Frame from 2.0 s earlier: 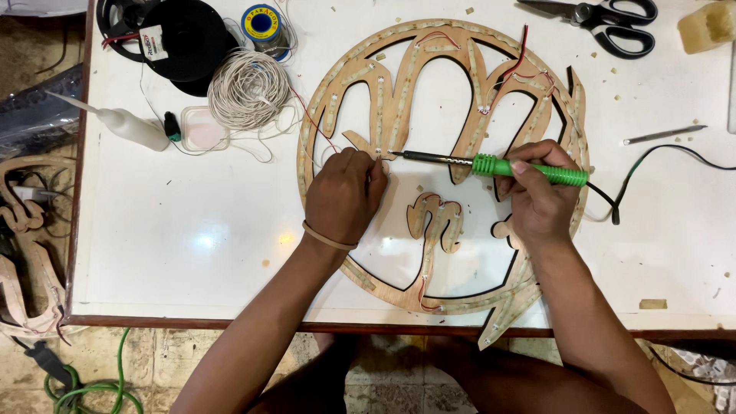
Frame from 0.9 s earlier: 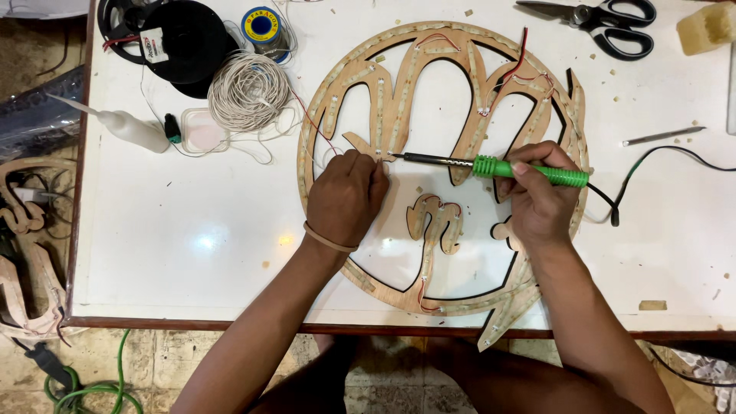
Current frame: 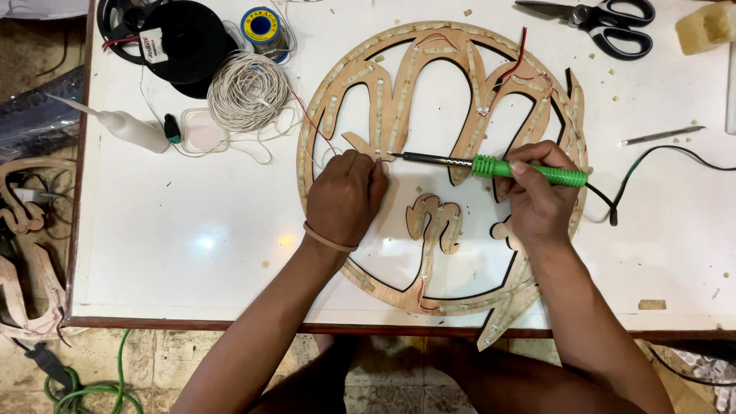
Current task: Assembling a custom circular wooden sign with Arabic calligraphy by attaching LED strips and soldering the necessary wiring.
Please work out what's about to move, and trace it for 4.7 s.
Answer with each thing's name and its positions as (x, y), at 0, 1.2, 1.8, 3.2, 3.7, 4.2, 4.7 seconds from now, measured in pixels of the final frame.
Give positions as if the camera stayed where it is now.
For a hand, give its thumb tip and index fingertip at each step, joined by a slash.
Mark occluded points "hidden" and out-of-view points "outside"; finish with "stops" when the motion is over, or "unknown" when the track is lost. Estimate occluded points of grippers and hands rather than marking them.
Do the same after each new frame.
green-handled soldering iron: (486, 166) (487, 166) (489, 166) (503, 136) (499, 147) (486, 166) (483, 166)
left hand: (373, 163)/(368, 178) (375, 164)/(370, 179) (376, 164)/(370, 179) (367, 156)/(380, 152) (374, 159)/(376, 151) (372, 163)/(374, 164) (373, 163)/(374, 165)
right hand: (515, 164)/(515, 162) (515, 164)/(516, 164) (516, 164)/(516, 162) (536, 153)/(524, 137) (529, 161)/(520, 144) (516, 164)/(508, 165) (511, 161)/(507, 165)

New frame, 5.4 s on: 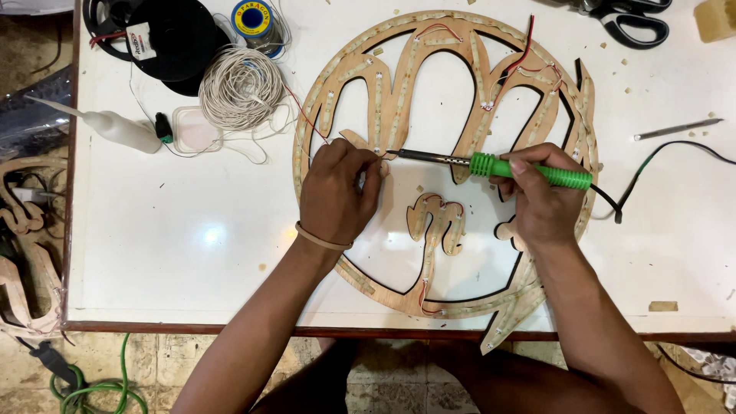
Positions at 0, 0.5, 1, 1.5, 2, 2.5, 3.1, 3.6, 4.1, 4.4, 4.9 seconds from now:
green-handled soldering iron: (485, 164) (487, 165) (486, 164) (486, 166) (485, 166) (485, 165) (485, 164) (484, 164) (484, 163) (489, 160) (498, 152)
right hand: (515, 161)/(508, 163) (518, 161)/(511, 162) (516, 161)/(509, 162) (516, 163)/(509, 161) (514, 164)/(506, 164) (515, 163)/(506, 162) (515, 163)/(506, 161) (515, 162)/(507, 160) (517, 162)/(506, 159) (521, 160)/(509, 158) (535, 154)/(524, 152)

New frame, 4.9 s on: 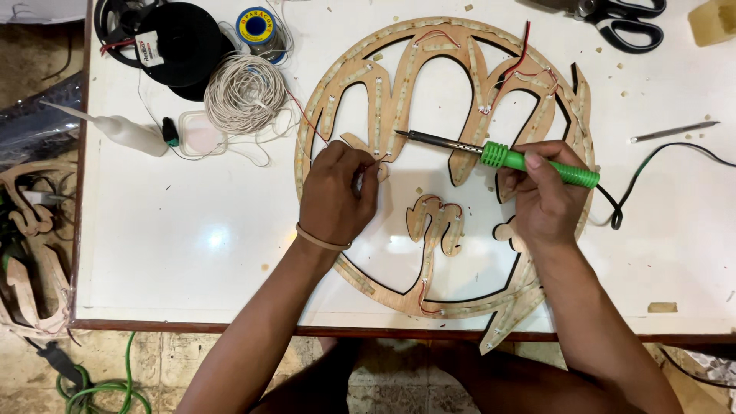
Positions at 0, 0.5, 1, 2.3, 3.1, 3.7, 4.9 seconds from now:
green-handled soldering iron: (496, 154) (502, 150) (511, 143) (513, 141) (515, 140) (515, 141) (661, 74)
thin red wire: (323, 139) (322, 139) (321, 137) (321, 137) (321, 136) (325, 141) (323, 160)
left hand: (371, 164)/(373, 166) (366, 163)/(366, 164) (362, 166)/(364, 167) (367, 160)/(368, 158) (365, 160)/(371, 153) (371, 166)/(367, 168) (386, 183)/(385, 179)
right hand: (532, 156)/(521, 154) (539, 152)/(529, 153) (547, 151)/(540, 153) (551, 149)/(541, 151) (553, 148)/(545, 149) (553, 148)/(542, 147) (715, 80)/(694, 80)

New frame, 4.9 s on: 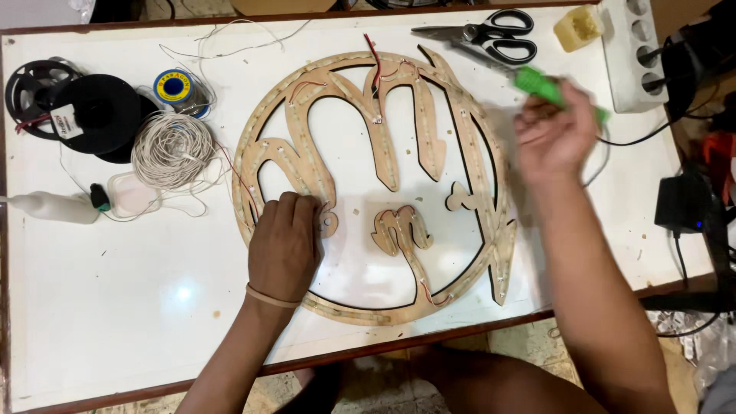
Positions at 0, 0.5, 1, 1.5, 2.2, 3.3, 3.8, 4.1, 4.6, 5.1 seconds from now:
green-handled soldering iron: (529, 80) (676, 103) (588, 144) (584, 150) stops
right hand: (565, 81)/(553, 82) (722, 105)/(706, 112) (630, 155)/(599, 158) (605, 166)/(568, 170) (327, 207)/(321, 208) (328, 217)/(323, 214) (326, 210)/(323, 210) (336, 201)/(330, 200) (322, 209)/(322, 209) (321, 211)/(321, 211)

